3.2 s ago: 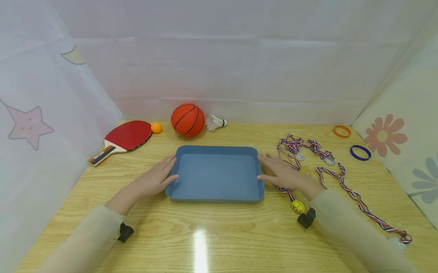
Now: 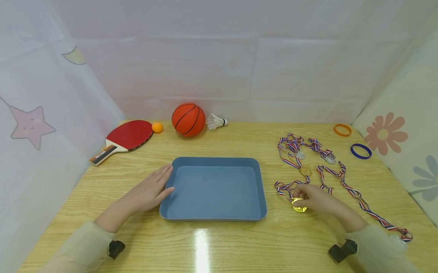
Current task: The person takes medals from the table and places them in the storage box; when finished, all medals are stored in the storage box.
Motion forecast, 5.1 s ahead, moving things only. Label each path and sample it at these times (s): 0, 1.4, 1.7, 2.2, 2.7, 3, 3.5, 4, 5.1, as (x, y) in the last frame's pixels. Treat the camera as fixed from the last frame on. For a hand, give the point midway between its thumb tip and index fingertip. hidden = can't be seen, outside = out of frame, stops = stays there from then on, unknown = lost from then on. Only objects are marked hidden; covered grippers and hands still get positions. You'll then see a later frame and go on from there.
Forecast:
gold medal with striped ribbon: (299, 205) (310, 151) (302, 140) (247, 149) (204, 154) (192, 153) (184, 196) (178, 210) (173, 212)
right hand: (288, 202) (303, 144) (291, 132) (234, 140) (193, 146) (183, 147) (177, 189) (172, 201) (174, 196)

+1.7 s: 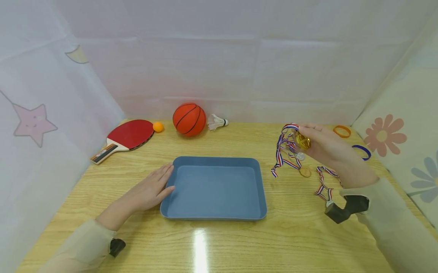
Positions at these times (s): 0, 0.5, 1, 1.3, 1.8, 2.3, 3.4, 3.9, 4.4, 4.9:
gold medal with striped ribbon: (303, 140) (249, 149) (206, 154) (194, 153) (185, 195) (178, 209) (174, 211) stops
right hand: (292, 133) (235, 140) (195, 146) (185, 146) (178, 188) (173, 200) (175, 195) (205, 179) (261, 171) (306, 179)

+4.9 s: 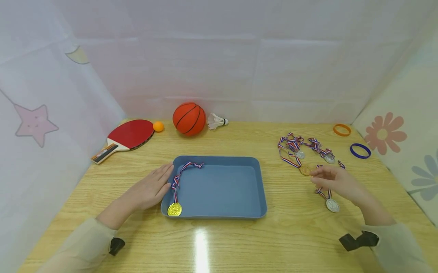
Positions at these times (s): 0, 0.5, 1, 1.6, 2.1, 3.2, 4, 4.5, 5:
silver medal with striped ribbon: (333, 206) (333, 206) (333, 206) (340, 185) (347, 170) (295, 148) (227, 164) (201, 173) (191, 201)
right hand: (306, 177) (326, 198) (325, 203) (333, 181) (337, 161) (288, 140) (219, 156) (194, 165) (183, 193)

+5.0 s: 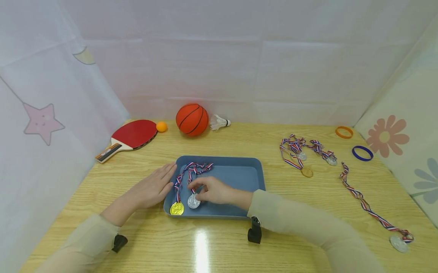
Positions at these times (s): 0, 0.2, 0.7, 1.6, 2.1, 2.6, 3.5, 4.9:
bronze medal with striped ribbon: (307, 172) (307, 172) (307, 172) (307, 172) (307, 172) (307, 172) (307, 172) (312, 142)
right hand: (186, 193) (185, 201) (185, 205) (191, 191) (244, 157) (288, 154) (298, 170) (308, 134)

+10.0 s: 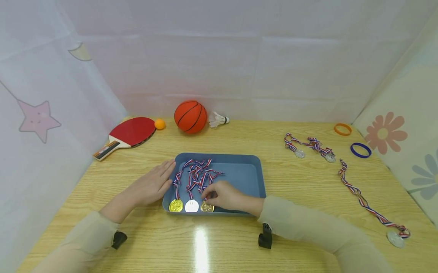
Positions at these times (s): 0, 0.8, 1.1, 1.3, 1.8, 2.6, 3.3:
right hand: (198, 203) (203, 196) (226, 167) (253, 146) (289, 144) (291, 154) unknown

